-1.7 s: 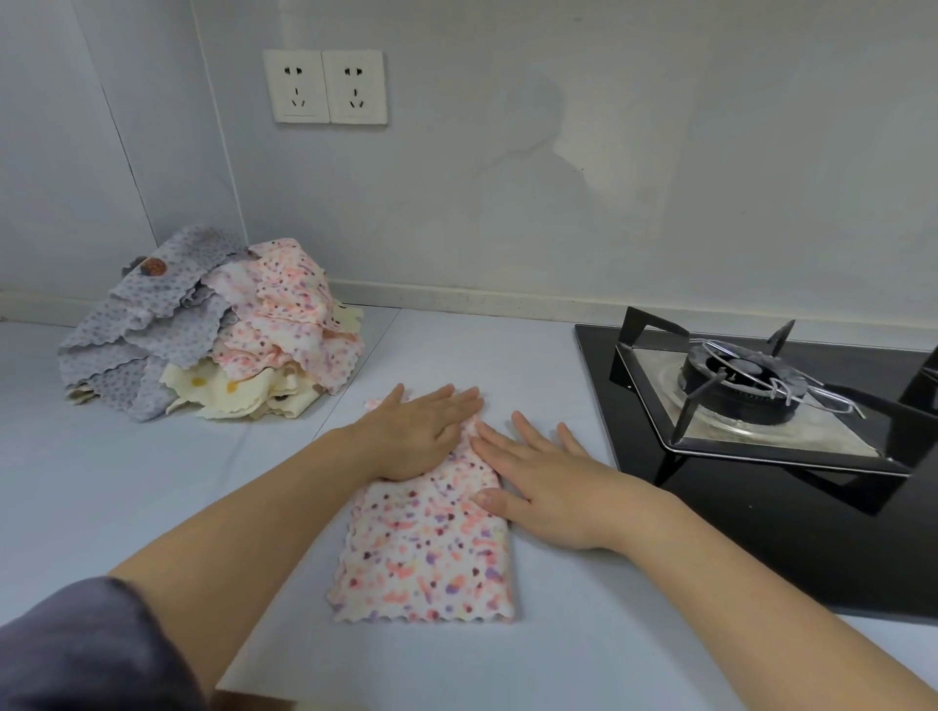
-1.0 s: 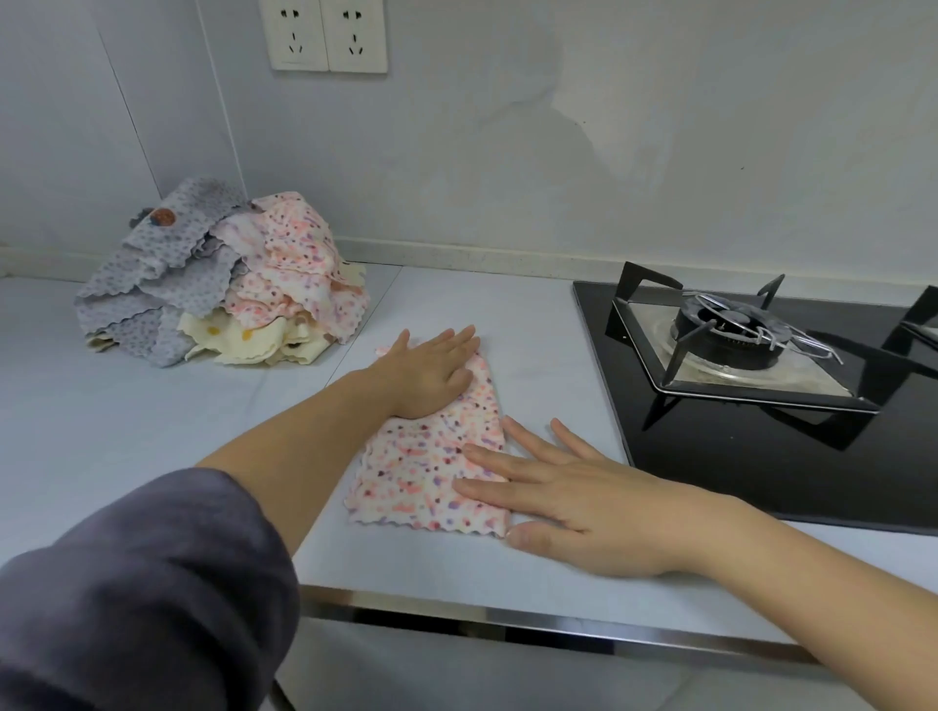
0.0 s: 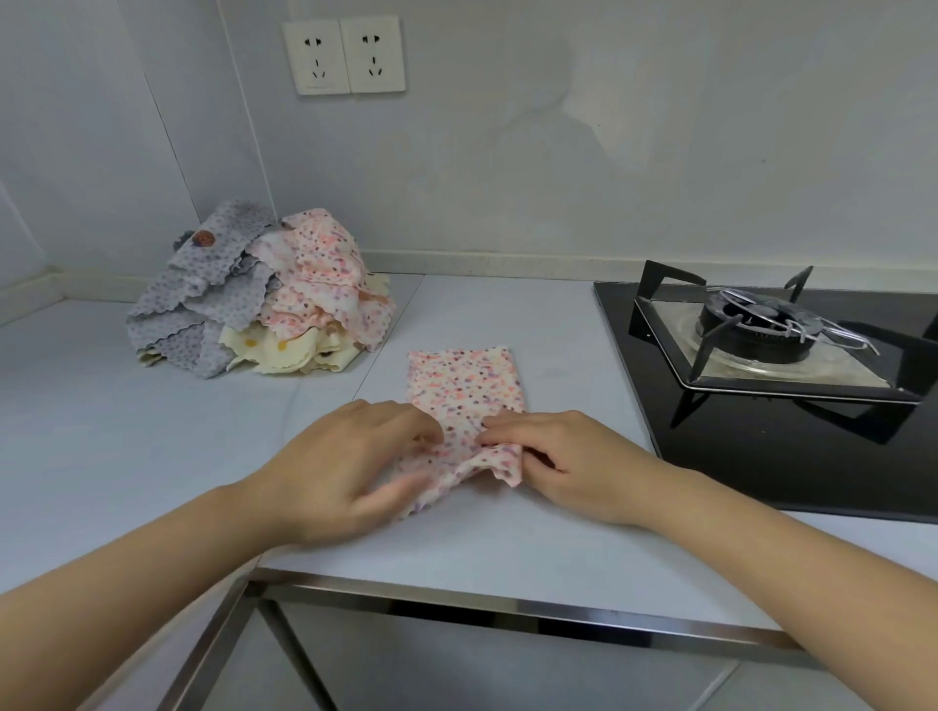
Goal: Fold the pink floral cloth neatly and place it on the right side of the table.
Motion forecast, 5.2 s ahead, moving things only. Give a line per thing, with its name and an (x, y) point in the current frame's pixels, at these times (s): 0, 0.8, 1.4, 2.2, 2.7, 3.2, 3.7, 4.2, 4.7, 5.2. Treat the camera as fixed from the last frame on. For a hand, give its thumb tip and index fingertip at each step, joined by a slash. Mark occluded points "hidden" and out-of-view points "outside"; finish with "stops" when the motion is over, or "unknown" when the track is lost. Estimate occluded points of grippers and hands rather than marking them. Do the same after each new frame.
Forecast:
pink floral cloth: (463, 418) (465, 410) (462, 397) (464, 395) (469, 384) (488, 380) (492, 365) (492, 384) (474, 387) (495, 371)
left hand: (429, 468)/(439, 448) (434, 421)/(418, 459) (421, 395)/(418, 422) (394, 373)/(397, 360) (502, 426)/(490, 393) (468, 383)/(477, 399) (459, 333)/(452, 363) (470, 346)/(465, 340) (460, 347)/(466, 343) (445, 332)/(431, 330)
right hand: (518, 448)/(479, 440) (495, 481)/(469, 406) (510, 403)/(501, 418) (497, 372)/(508, 379) (548, 358)/(535, 358) (527, 407)/(502, 354) (523, 342)/(534, 344) (513, 338)/(521, 315) (502, 374)/(505, 371) (515, 329)/(535, 336)

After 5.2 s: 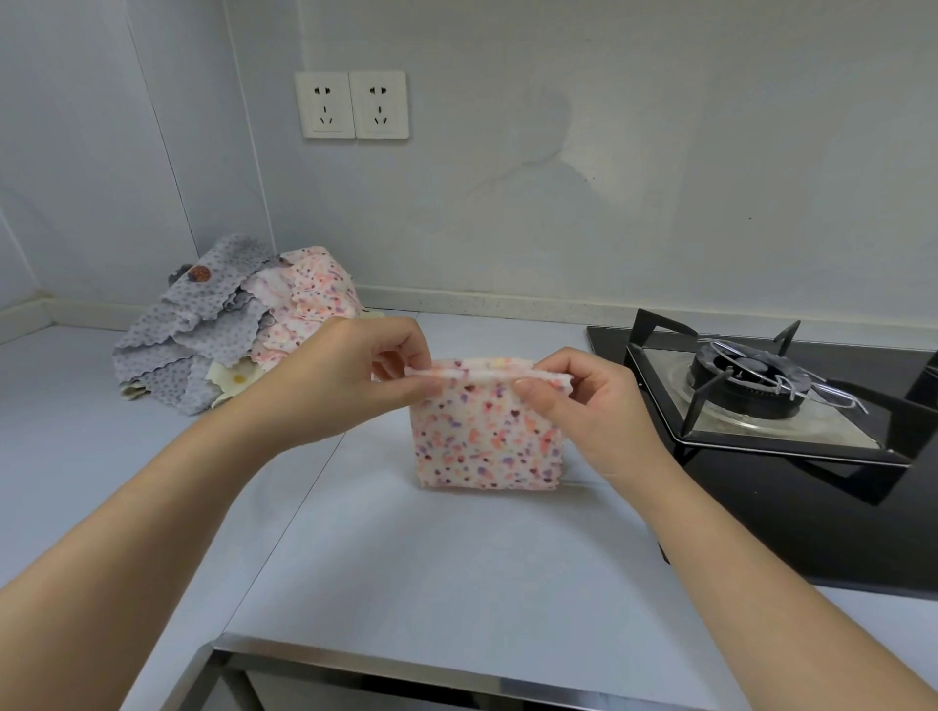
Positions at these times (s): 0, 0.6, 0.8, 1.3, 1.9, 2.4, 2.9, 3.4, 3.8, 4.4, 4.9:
pink floral cloth: (487, 427) (486, 425) (503, 444) (477, 448) (455, 460) (546, 400) outside outside outside outside outside
left hand: (437, 384)/(423, 382) (430, 360)/(430, 354) (455, 384)/(462, 392) (413, 369)/(417, 407) (394, 376)/(396, 428) (515, 303)/(533, 331) outside outside outside outside outside
right hand: (507, 385)/(527, 392) (530, 374)/(529, 372) (538, 365)/(539, 369) (521, 374)/(538, 417) (519, 396)/(502, 429) (601, 316)/(574, 348) outside outside outside outside outside

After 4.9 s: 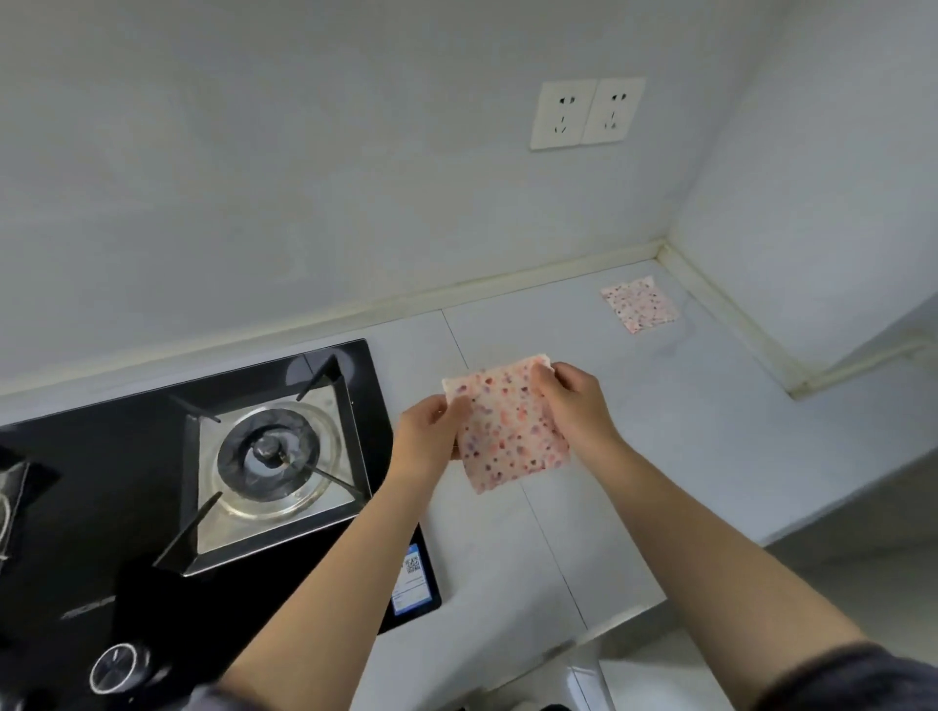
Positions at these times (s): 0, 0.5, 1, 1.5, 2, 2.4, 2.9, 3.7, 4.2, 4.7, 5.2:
pink floral cloth: (507, 422) (634, 360) (639, 313) (631, 314) (627, 306) (636, 296) (636, 296) (636, 296) hidden hidden hidden
left hand: (460, 400)/(471, 414) (601, 344)/(612, 349) (616, 287)/(623, 300) (612, 292)/(606, 295) (635, 303)/(618, 283) (602, 334)/(587, 307) (415, 530)/(396, 486) outside outside outside outside
right hand: (535, 366)/(554, 394) (657, 309)/(669, 332) (665, 273)/(660, 291) (651, 274)/(656, 279) (642, 294)/(637, 279) (627, 301)/(623, 282) (468, 460)/(458, 431) (100, 636)/(84, 596) outside outside outside

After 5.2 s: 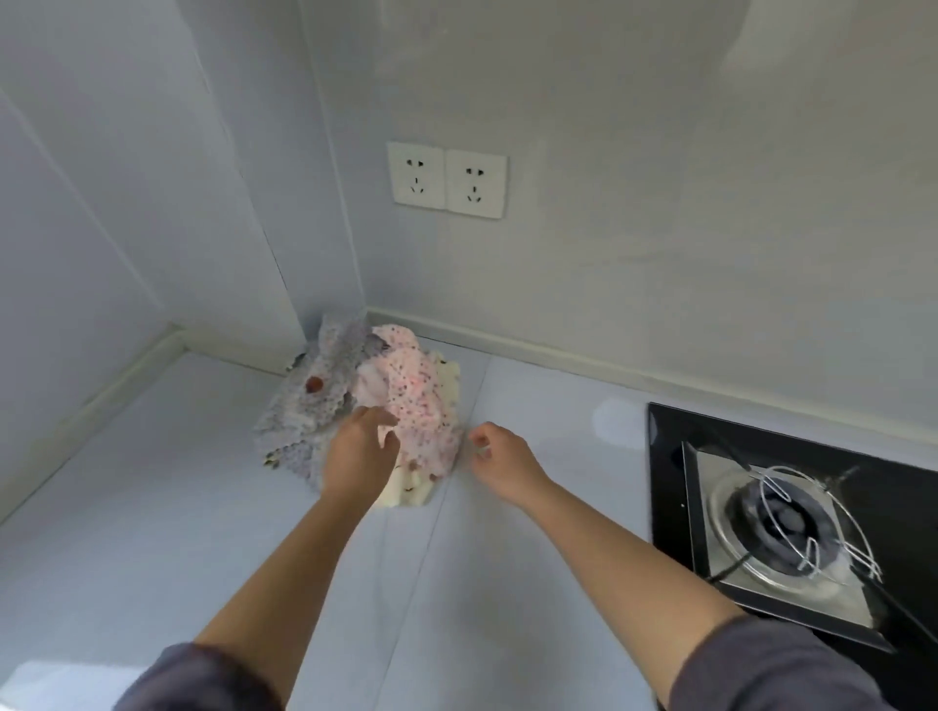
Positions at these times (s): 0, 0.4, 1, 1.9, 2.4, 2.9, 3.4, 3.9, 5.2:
pink floral cloth: (410, 396) (398, 387) (513, 470) (521, 486) (524, 521) (514, 556) (516, 550) (517, 545) (510, 568)
left hand: (387, 434)/(394, 423) (398, 389)/(389, 398) (489, 397)/(496, 407) (526, 499)/(519, 458) (516, 538)/(513, 497) (495, 616)/(488, 591) (496, 608)/(485, 582) (436, 540)/(439, 551) (430, 535)/(424, 550)
right hand: (469, 452)/(469, 438) (415, 409)/(421, 400) (563, 424)/(551, 429) (571, 478)/(568, 449) (567, 503)/(573, 469) (547, 559)/(544, 531) (568, 581)/(548, 560) (601, 564)/(586, 566) (599, 549)/(601, 584)

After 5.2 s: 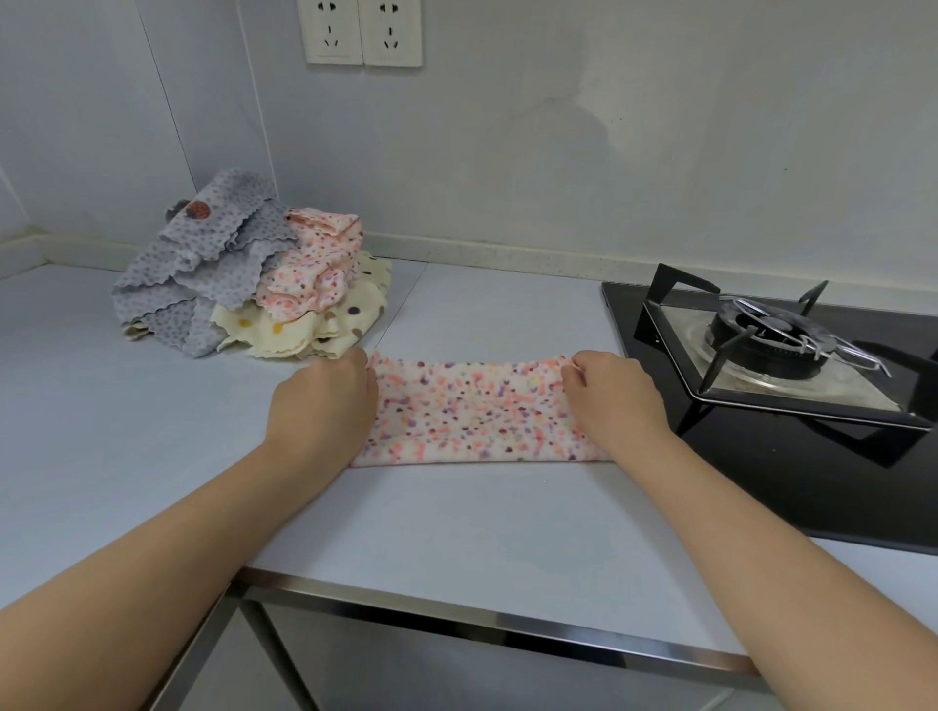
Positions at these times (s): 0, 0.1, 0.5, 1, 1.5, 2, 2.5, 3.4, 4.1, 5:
pink floral cloth: (469, 412) (470, 414) (469, 422) (463, 437) (481, 420) (474, 426) (482, 399) (488, 385) (461, 430) (460, 442)
left hand: (357, 363)/(348, 382) (356, 369)/(347, 382) (460, 437)/(448, 378) (390, 383)/(395, 385) (436, 435)/(431, 437) (411, 449)/(404, 437) (385, 356)/(408, 368) (456, 399)/(465, 372) (421, 334)/(439, 343) (450, 429)/(445, 397)
right hand: (577, 362)/(586, 393) (573, 365)/(575, 390) (487, 422)/(488, 377) (532, 391)/(508, 381) (529, 427)/(486, 369) (549, 423)/(478, 400) (510, 402)/(483, 392) (516, 355)/(498, 353) (518, 393)/(474, 372) (541, 414)/(485, 407)

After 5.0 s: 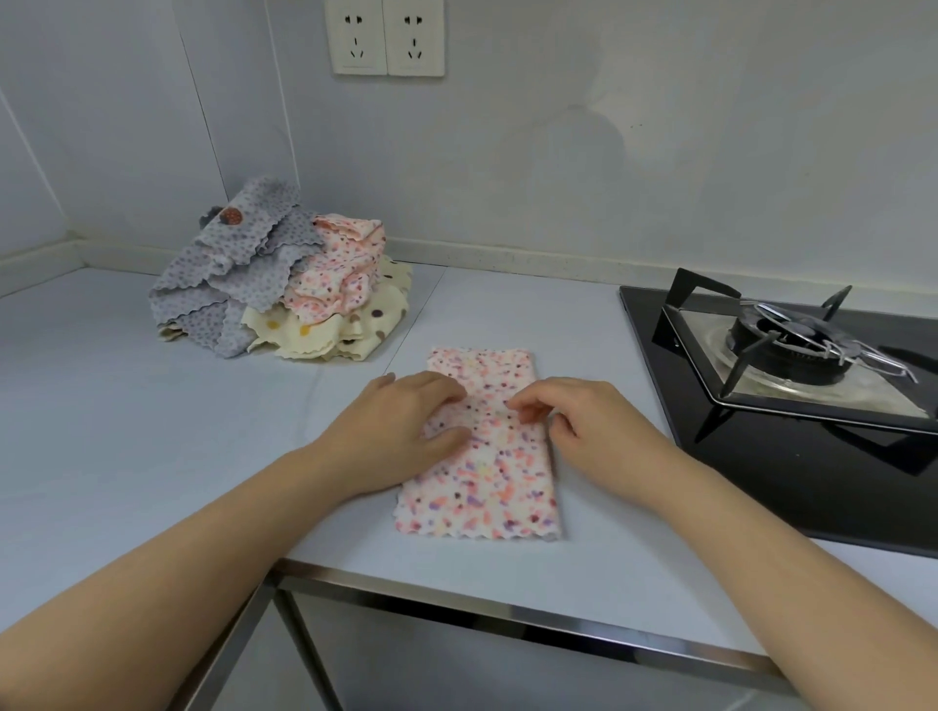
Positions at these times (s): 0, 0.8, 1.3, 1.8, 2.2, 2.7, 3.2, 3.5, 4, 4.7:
pink floral cloth: (484, 443) (480, 421) (496, 405) (486, 433) (507, 430) (472, 394) (474, 399) stops
left hand: (475, 430)/(468, 398) (401, 403)/(427, 379) (447, 376)/(427, 418) (436, 392)/(427, 388) (502, 448)/(496, 425) (471, 435)/(475, 415) (470, 445)/(469, 411) (455, 433)/(462, 405) (462, 441)/(476, 428) (457, 404)/(462, 378)
right hand: (563, 416)/(507, 409) (514, 441)/(479, 412) (530, 392)/(517, 399) (519, 403)/(528, 410) (557, 391)/(523, 371) (550, 419)/(519, 391) (524, 422)/(506, 407) (527, 407)/(520, 412) (544, 427)/(524, 429) (512, 410)/(511, 408)

